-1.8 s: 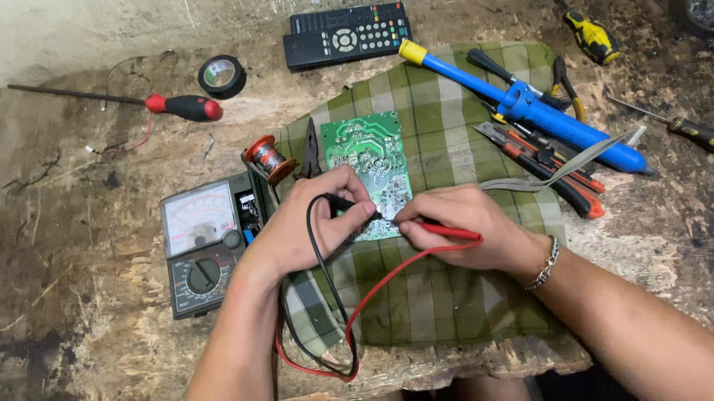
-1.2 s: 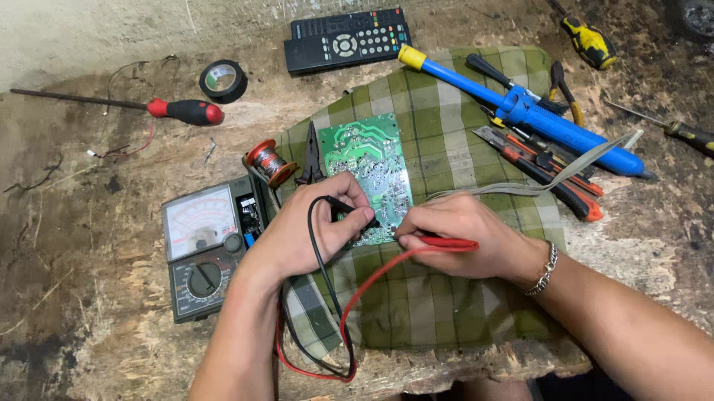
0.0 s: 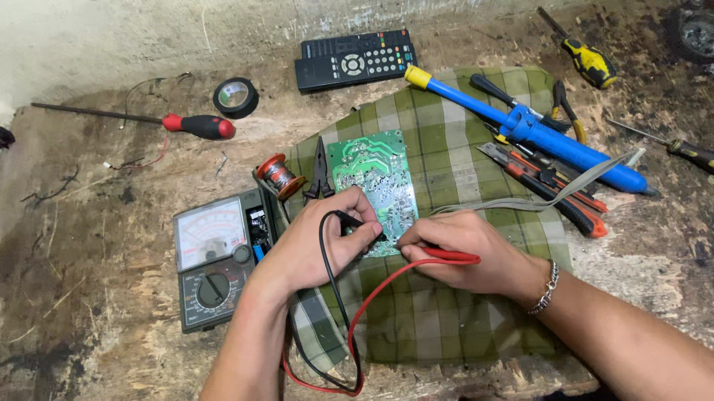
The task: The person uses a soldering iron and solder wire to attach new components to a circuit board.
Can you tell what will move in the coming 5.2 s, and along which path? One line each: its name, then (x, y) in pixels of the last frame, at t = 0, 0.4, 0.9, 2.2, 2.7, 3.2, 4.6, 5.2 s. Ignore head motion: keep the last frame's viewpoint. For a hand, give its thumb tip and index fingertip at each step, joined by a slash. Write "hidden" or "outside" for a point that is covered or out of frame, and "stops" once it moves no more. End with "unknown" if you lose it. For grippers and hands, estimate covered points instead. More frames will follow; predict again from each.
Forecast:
red multimeter probe: (444, 254) (448, 253) (448, 256) (468, 213) (466, 211) (463, 207) (491, 209) (451, 226)
black multimeter probe: (351, 222) (352, 224) (352, 222) (378, 227) (380, 221) (379, 222) (378, 231) (365, 210)
left hand: (372, 232)/(371, 230) (374, 232)/(371, 230) (374, 231)/(371, 229) (396, 214)/(402, 209) (392, 216)/(395, 212) (389, 216)/(393, 216) (399, 215)/(404, 212) (384, 217)/(383, 218)
right hand: (406, 245)/(409, 255) (411, 242)/(415, 251) (409, 247)/(418, 254) (430, 229)/(432, 209) (440, 223)/(443, 202) (432, 230)/(435, 191) (453, 204)/(445, 206) (413, 240)/(418, 240)

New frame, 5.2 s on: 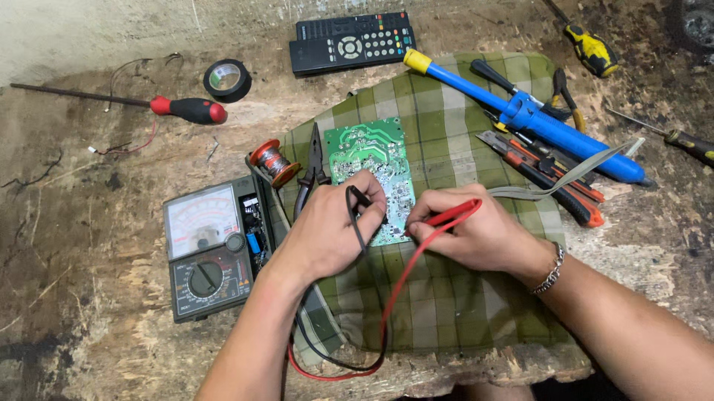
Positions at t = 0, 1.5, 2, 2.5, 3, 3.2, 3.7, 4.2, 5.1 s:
red multimeter probe: (448, 215) (463, 270) stops
black multimeter probe: (361, 198) (481, 292) stops
green circuit board: (371, 173) (380, 179) (377, 186) (412, 135) (332, 110) (345, 116) (362, 118) stops
orange and black utility knife: (546, 183) (539, 125) (434, 218) (532, 142) (566, 186) (581, 206) (586, 210) (586, 216) (594, 218)
left hand: (381, 206)/(381, 206) (396, 221)/(323, 176) (361, 218)/(333, 205) (427, 157)/(403, 121) (329, 105)/(333, 102) (339, 107)/(350, 102) (363, 103)/(362, 104) (358, 101)/(354, 104) (357, 104)/(354, 105)
right hand: (411, 229)/(416, 229) (502, 129)/(526, 108) (418, 230)/(421, 197) (467, 149)/(490, 108) (556, 185)/(591, 172) (449, 160)/(445, 144) (460, 150)/(458, 143) (448, 163)/(444, 155) (456, 167)/(448, 159)

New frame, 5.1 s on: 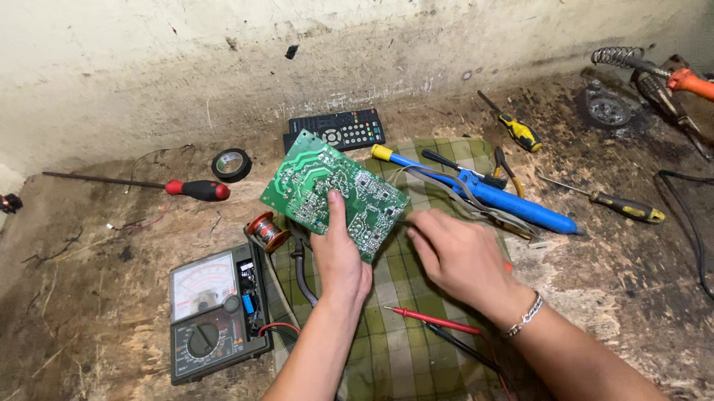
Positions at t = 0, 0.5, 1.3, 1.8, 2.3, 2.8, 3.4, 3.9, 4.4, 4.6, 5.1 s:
green circuit board: (335, 195) (333, 196) (334, 195) (336, 191) (335, 196) (335, 197) (339, 196) (342, 194) (348, 197) (361, 198) (364, 211)
orange and black utility knife: (505, 266) (506, 264) (510, 263) (506, 261) (509, 269) hidden hidden hidden (433, 203) (441, 207) (425, 220)
left hand: (333, 187)/(333, 185) (332, 188)/(331, 188) (341, 183)/(332, 190) (340, 187)/(335, 193) (337, 189)/(335, 191) (340, 189)/(336, 192) (345, 191)/(340, 194) (353, 189)/(339, 190) (361, 193)/(348, 189) (371, 194)/(366, 188) (358, 202)/(376, 201)
right hand: (414, 231)/(407, 225) (408, 232)/(411, 237) (415, 226)/(417, 227) (410, 230)/(416, 239) (416, 225)/(412, 227) (419, 225)/(415, 222) (418, 232)/(415, 229) (420, 226)/(416, 220) (434, 207)/(427, 200) (437, 210)/(437, 196) (421, 220)/(416, 215)

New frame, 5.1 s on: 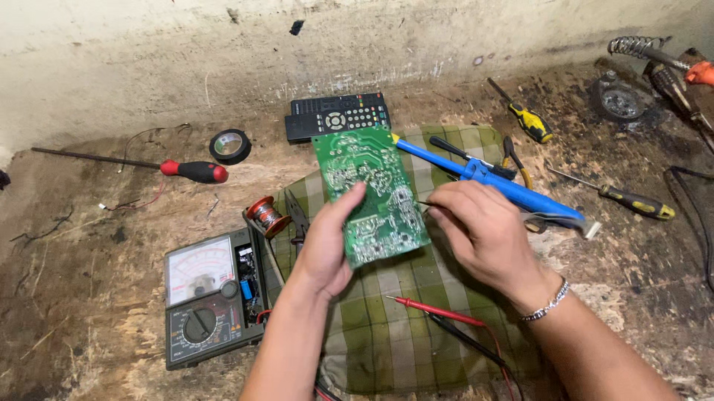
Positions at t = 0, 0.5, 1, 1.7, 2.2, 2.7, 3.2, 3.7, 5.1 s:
green circuit board: (370, 196) (382, 179) (365, 171) (376, 180) (377, 182) (376, 182) (379, 182) (376, 182) (382, 185)
orange and black utility knife: (435, 207) (434, 215) (542, 225) (540, 226) (547, 227) (542, 238) (542, 246) (540, 250) (539, 255)
left hand: (366, 187)/(383, 187) (368, 227)/(384, 200) (368, 216)/(354, 165) (372, 194)/(362, 175) (372, 194)/(365, 178) (372, 192)/(364, 177) (375, 193)/(367, 177) (374, 192)/(366, 178) (375, 199)/(366, 176)
right hand: (431, 208)/(426, 202) (428, 216)/(419, 209) (437, 210)/(431, 206) (432, 215)/(427, 218) (433, 218)/(431, 220) (434, 212)/(430, 214) (437, 206)/(432, 205) stops

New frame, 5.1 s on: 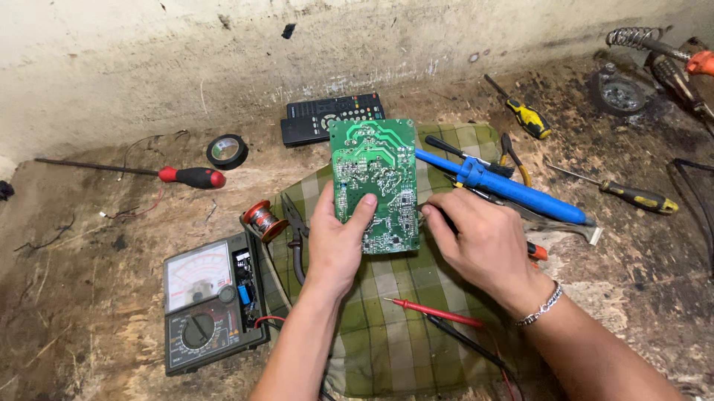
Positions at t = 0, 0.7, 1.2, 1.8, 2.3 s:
orange and black utility knife: (533, 252) (529, 242) (556, 237) (526, 226) (534, 215)
left hand: (368, 200)/(360, 177) (367, 195)/(359, 181) (345, 190)/(346, 185) (348, 182)/(347, 174) (338, 188)/(349, 177)
right hand: (430, 209)/(427, 209) (427, 205)/(421, 204) (459, 183)/(460, 178) (427, 206)/(419, 203) (432, 210)/(428, 204)

